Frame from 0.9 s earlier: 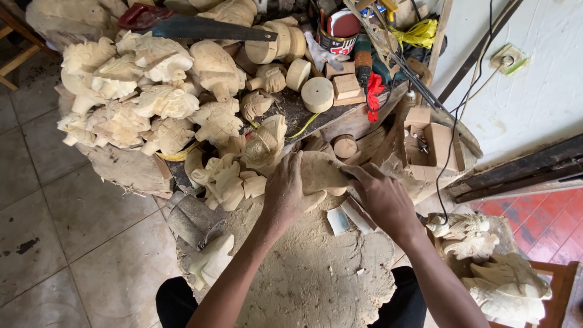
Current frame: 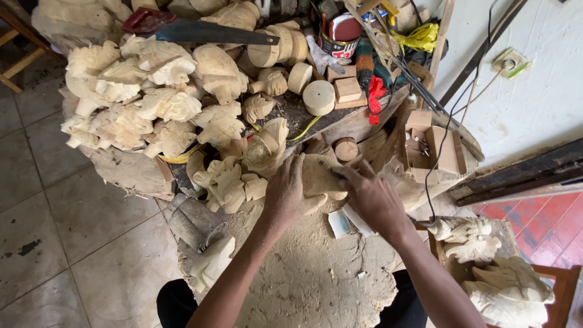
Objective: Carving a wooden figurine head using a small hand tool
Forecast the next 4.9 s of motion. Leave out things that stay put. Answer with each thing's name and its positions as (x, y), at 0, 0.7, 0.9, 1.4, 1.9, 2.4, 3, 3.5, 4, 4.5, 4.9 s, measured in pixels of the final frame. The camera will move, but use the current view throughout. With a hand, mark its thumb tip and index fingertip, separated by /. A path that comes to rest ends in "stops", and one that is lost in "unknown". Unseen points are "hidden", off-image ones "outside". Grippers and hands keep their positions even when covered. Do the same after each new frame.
corded rotary carving tool: (368, 192) (360, 187) (361, 185) (361, 187) (381, 193) (388, 193) (392, 199) (372, 217) (366, 219) (364, 222) (369, 220)
right hand: (342, 185)/(337, 175) (334, 178)/(330, 170) (338, 176)/(335, 169) (336, 177)/(330, 168) (355, 181)/(352, 172) (359, 183)/(355, 174) (371, 191)/(365, 178) (349, 206)/(339, 193) (342, 213)/(332, 201) (342, 219)/(332, 204) (347, 215)/(337, 198)

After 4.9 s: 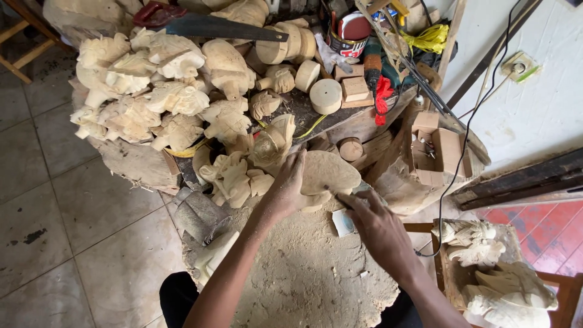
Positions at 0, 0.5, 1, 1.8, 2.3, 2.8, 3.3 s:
corded rotary carving tool: (373, 218) (378, 215) (377, 213) (381, 207) (381, 207) (376, 208) (374, 210)
left hand: (323, 198)/(304, 146) (334, 193)/(302, 151) (339, 198)/(310, 139) (328, 204)/(312, 149) (329, 203)/(310, 145) (329, 210)/(308, 144) (321, 219)/(303, 148)
right hand: (351, 212)/(341, 196) (363, 208)/(350, 193) (357, 205)/(347, 193) (363, 201)/(351, 185) (361, 199)/(352, 185) (350, 205)/(340, 193) (347, 208)/(336, 187)

